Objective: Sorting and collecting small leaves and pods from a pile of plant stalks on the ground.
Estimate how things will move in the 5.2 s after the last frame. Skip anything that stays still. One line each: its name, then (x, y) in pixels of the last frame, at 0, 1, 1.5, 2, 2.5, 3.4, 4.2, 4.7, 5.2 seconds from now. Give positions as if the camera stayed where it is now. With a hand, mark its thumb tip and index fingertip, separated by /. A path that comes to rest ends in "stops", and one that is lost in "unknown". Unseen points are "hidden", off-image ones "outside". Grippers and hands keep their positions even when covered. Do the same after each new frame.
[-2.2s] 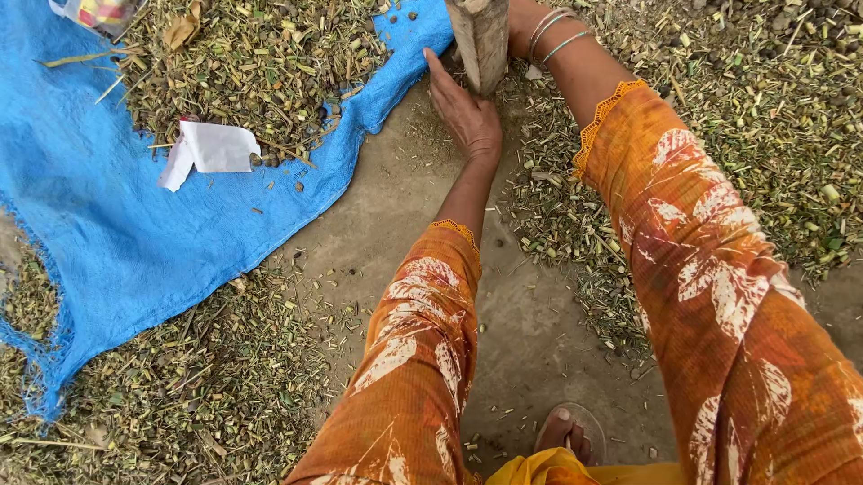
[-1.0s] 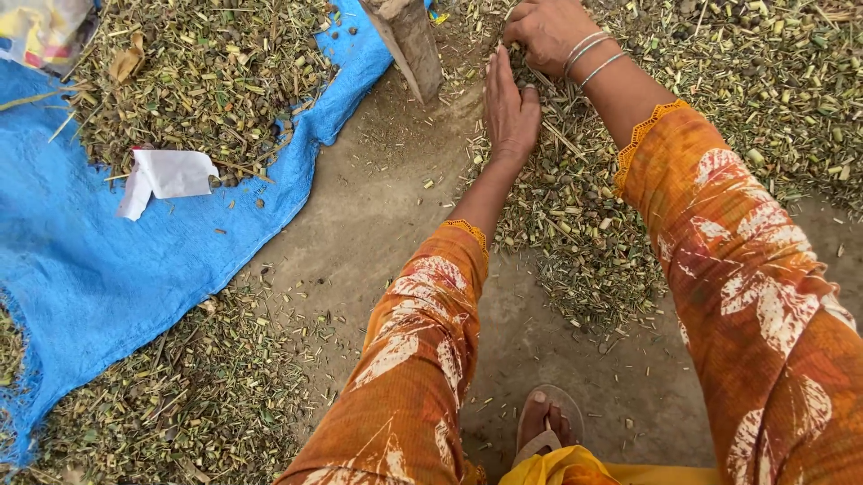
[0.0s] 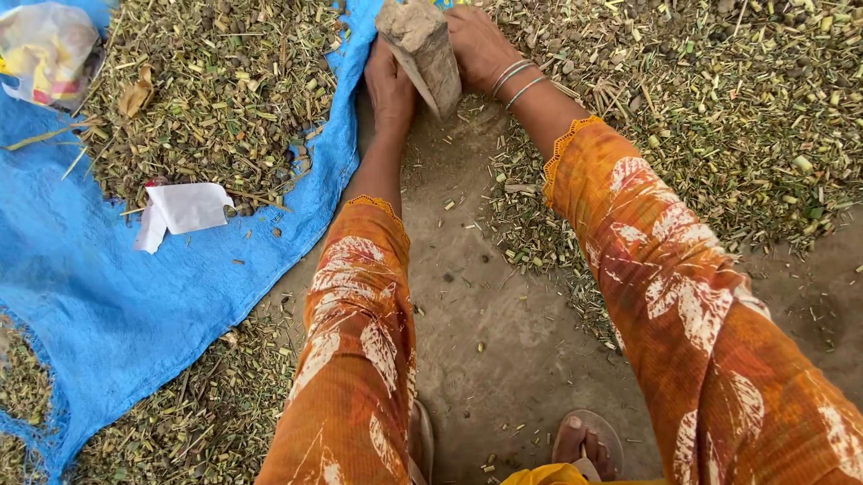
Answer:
small yellow and blue packet: outside outside outside outside outside outside (589, 21) (611, 41) (623, 80)
left hand: (406, 42)/(395, 17) (441, 19)/outside (436, 107)/(425, 71) (520, 133)/(481, 108) (482, 22)/(431, 10) outside unknown
right hand: (439, 66)/(422, 33) (466, 26)/outside (460, 75)/(443, 56) (490, 112)/(479, 96) (544, 59)/(538, 21) (542, 43)/(541, 7) (555, 21)/outside (571, 70)/(578, 43) (602, 118)/(588, 110)

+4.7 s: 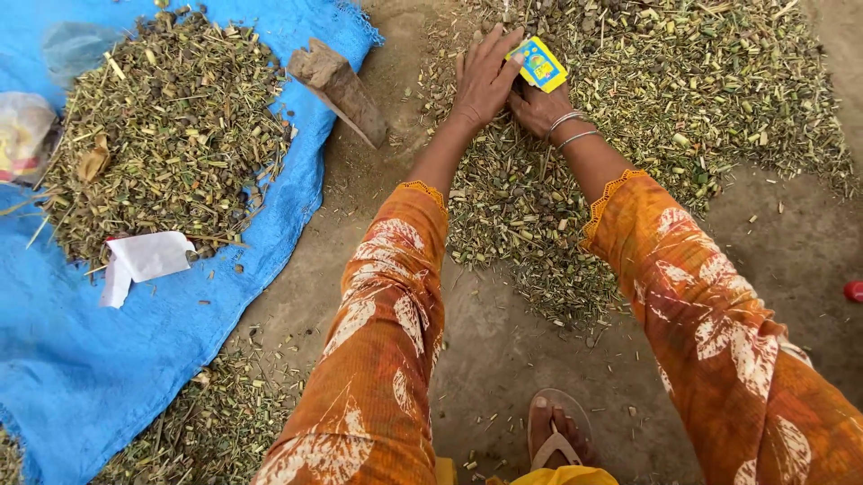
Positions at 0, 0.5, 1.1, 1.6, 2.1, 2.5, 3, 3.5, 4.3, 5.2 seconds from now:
small yellow and blue packet: (538, 65) (557, 97) (593, 132) (593, 132) (593, 132) (593, 132) (593, 115) (576, 124) (549, 137) (521, 125)
handful of chopped leaves and stalks: hidden hidden hidden hidden hidden hidden (561, 135) (551, 135) (538, 145) (501, 138)
left hand: (518, 57)/(519, 29) (445, 159)/(412, 144) (453, 176)/(435, 150) (471, 200)/(441, 182) (494, 119)/(473, 90) (513, 96)/(495, 72) (537, 126)/(536, 99) (544, 140)/(539, 123) (531, 151)/(528, 129) (472, 119)/(486, 105)
right hand: (507, 93)/(511, 69) (540, 132)/(527, 126) (494, 167)/(478, 152) (467, 198)/(446, 177) (580, 117)/(599, 87) (605, 107)/(637, 91) (593, 113)/(587, 104) (561, 127)/(562, 117) (541, 133)/(543, 126) (527, 111)/(511, 106)

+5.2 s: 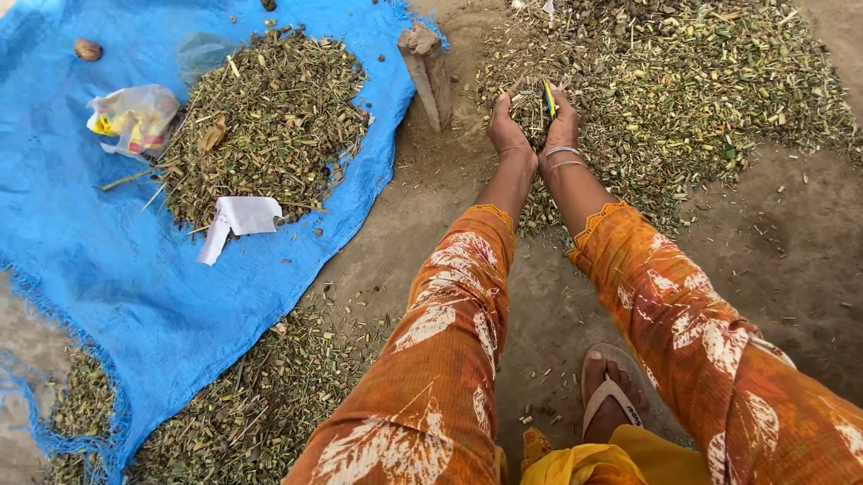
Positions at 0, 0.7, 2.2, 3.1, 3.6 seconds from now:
small yellow and blue packet: (547, 100) (428, 108) (368, 115) (325, 130) (325, 130)
handful of chopped leaves and stalks: (529, 112) (405, 130) (341, 136) hidden hidden
left hand: (502, 94)/(515, 82) (371, 125)/(385, 105) (290, 118)/(314, 114) (482, 111)/(497, 115) (548, 97)/(536, 93)
right hand: (554, 85)/(539, 81) (424, 100)/(406, 96) (369, 111)/(376, 111) (502, 117)/(489, 118) (622, 111)/(619, 97)

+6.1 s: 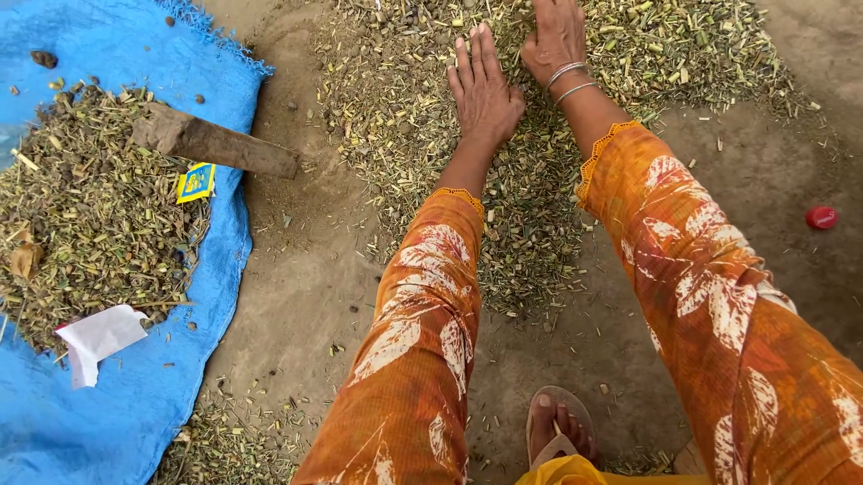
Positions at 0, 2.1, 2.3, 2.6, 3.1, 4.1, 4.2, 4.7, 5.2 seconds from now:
handful of chopped leaves and stalks: (510, 43) (500, 37) (504, 42) (499, 58) (506, 91) (436, 154) (430, 155) (391, 155) (327, 175)
left hand: (511, 89)/(481, 25) (504, 73)/(472, 15) (502, 70)/(470, 15) (494, 82)/(480, 26) (484, 111)/(474, 77) (411, 129)/(406, 123) (415, 134)/(402, 121) (352, 149)/(370, 132) (282, 180)/(304, 154)
right hand: (541, 32)/outside (527, 14)/(528, 3) unknown

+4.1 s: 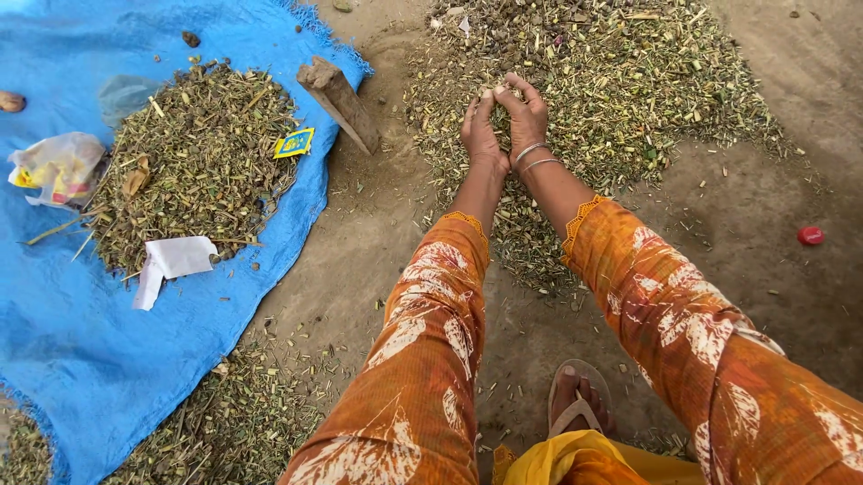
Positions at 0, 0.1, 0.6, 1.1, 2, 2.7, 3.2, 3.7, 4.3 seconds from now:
handful of chopped leaves and stalks: (502, 119) (498, 117) (469, 108) (414, 117) (294, 125) (242, 88) hidden hidden hidden
left hand: (484, 96)/(476, 97) (487, 100)/(473, 94) (435, 101)/(451, 92) (374, 119)/(394, 102) (253, 139)/(270, 115) (179, 97)/(197, 78) (241, 123)/(246, 123) (265, 135)/(241, 102) (278, 151)/(255, 118)
right hand: (502, 89)/(507, 74) (496, 94)/(505, 73) (490, 99)/(488, 65) (439, 107)/(430, 72) (316, 98)/(291, 81) (260, 40)/(256, 42) (261, 123)/(255, 121) (281, 123)/(252, 102) (300, 143)/(266, 115)

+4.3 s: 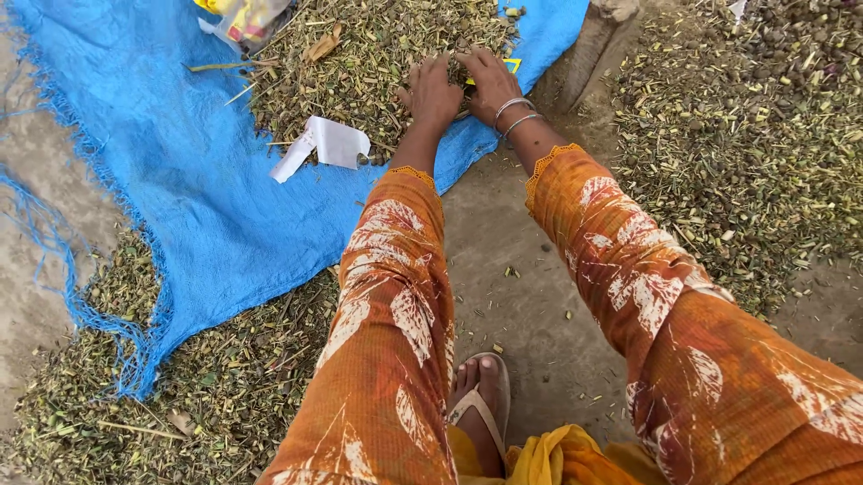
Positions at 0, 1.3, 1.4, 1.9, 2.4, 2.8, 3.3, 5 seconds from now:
left hand: (453, 94)/(444, 52) (674, 176)/(679, 147) (686, 183)/(695, 154) (741, 193)/(747, 152) (810, 182)/(803, 141) (857, 181)/(858, 141) (859, 181)/outside (791, 97)/(809, 50)
right hand: (476, 94)/(459, 53) (692, 184)/(696, 143) (711, 191)/(713, 151) (796, 222)/(824, 180) (858, 208)/outside outside outside unknown

